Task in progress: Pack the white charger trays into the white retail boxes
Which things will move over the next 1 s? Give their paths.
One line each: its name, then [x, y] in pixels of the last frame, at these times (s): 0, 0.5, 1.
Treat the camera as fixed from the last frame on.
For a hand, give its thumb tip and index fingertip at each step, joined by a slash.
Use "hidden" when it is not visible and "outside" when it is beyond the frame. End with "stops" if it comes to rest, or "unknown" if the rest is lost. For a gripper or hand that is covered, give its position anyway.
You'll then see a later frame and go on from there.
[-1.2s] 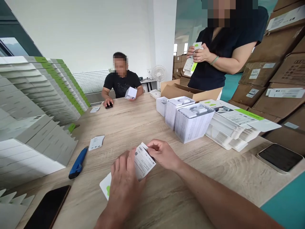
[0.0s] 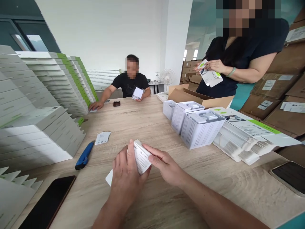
white retail box with green hang tab: [135, 162] [135, 159] [120, 161]
left hand: [145, 163]/[131, 141] [142, 162]/[127, 140] [109, 153]/[113, 145]
right hand: [148, 155]/[142, 144] [146, 159]/[147, 139] [142, 176]/[133, 168]

